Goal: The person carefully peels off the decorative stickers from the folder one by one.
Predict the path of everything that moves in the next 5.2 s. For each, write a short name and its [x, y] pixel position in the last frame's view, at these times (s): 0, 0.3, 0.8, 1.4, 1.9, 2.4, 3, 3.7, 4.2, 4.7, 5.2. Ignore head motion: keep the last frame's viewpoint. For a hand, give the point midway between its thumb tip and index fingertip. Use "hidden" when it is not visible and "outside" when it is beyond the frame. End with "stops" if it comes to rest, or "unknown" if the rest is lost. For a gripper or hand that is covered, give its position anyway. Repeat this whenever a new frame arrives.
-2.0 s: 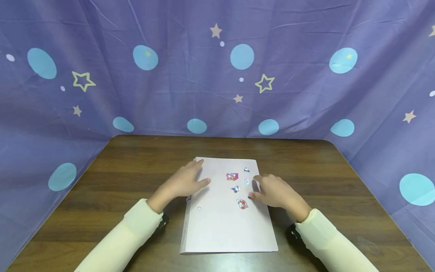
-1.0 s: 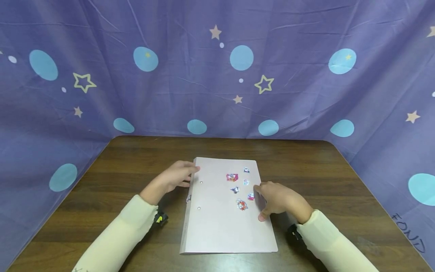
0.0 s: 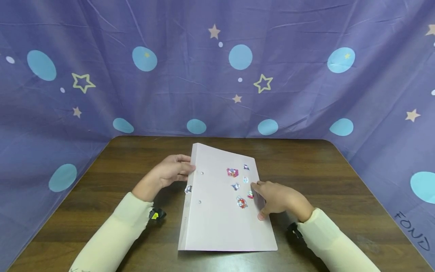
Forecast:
small magenta cartoon sticker: [251, 194] [251, 194] [251, 193] [251, 192] [251, 193] [251, 192] [255, 190] [268, 183] stops
right hand: [250, 201] [248, 199] [242, 186] [246, 195] [247, 197] [249, 195] [255, 190] [268, 182] [248, 189] [239, 200] [238, 203]

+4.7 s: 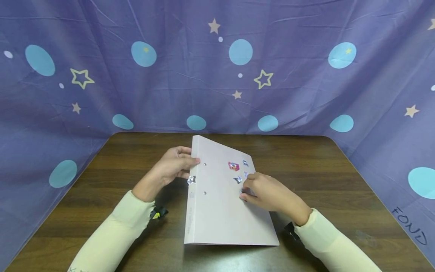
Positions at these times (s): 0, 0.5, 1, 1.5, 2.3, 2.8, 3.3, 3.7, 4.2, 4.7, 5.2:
red and white cartoon sticker: [243, 194] [244, 195] [241, 194] [244, 191] [269, 174] stops
right hand: [239, 196] [238, 199] [240, 196] [244, 194] [266, 176] [271, 175] [260, 165] [246, 163] [242, 167] stops

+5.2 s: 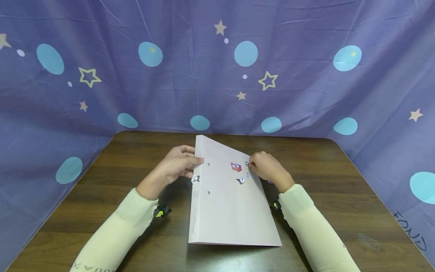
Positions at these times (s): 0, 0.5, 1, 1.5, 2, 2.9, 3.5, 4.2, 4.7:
small dark blue cartoon sticker: [247, 163] [249, 164] [252, 161] [268, 163] [271, 171] hidden hidden hidden hidden
right hand: [245, 167] [248, 167] [254, 163] [267, 165] [270, 167] [254, 172] [238, 178] [240, 180] [243, 177]

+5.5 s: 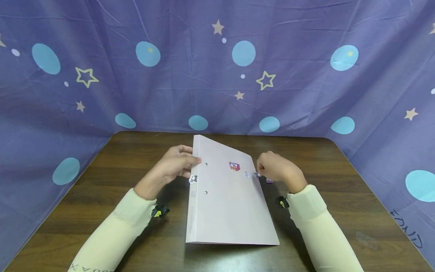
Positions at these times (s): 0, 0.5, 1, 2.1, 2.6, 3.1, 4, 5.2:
right hand: [258, 174] [266, 176] [261, 173] [227, 163] [225, 164] [226, 169] [232, 168] [242, 165]

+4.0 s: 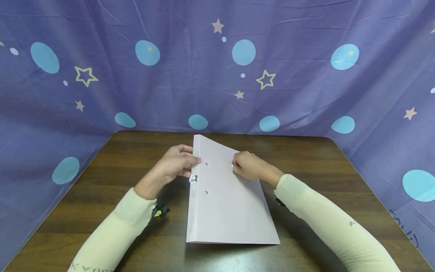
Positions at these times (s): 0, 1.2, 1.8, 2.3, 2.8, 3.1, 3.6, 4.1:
large pink cartoon sticker: [232, 164] [240, 164] [256, 164] [267, 167] [264, 167] [262, 166] hidden hidden
right hand: [232, 167] [242, 164] [257, 160] [266, 164] [268, 168] [262, 168] [248, 172] [242, 176]

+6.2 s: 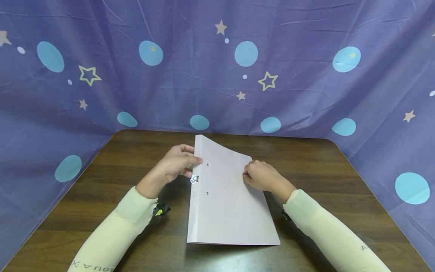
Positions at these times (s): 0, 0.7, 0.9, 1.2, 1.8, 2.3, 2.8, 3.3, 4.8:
small light blue sticker: hidden hidden hidden hidden hidden [247, 172] [249, 171] [254, 167] hidden
right hand: [244, 178] [244, 176] [244, 176] [243, 176] [244, 176] [245, 174] [247, 171] [254, 166] [234, 171]

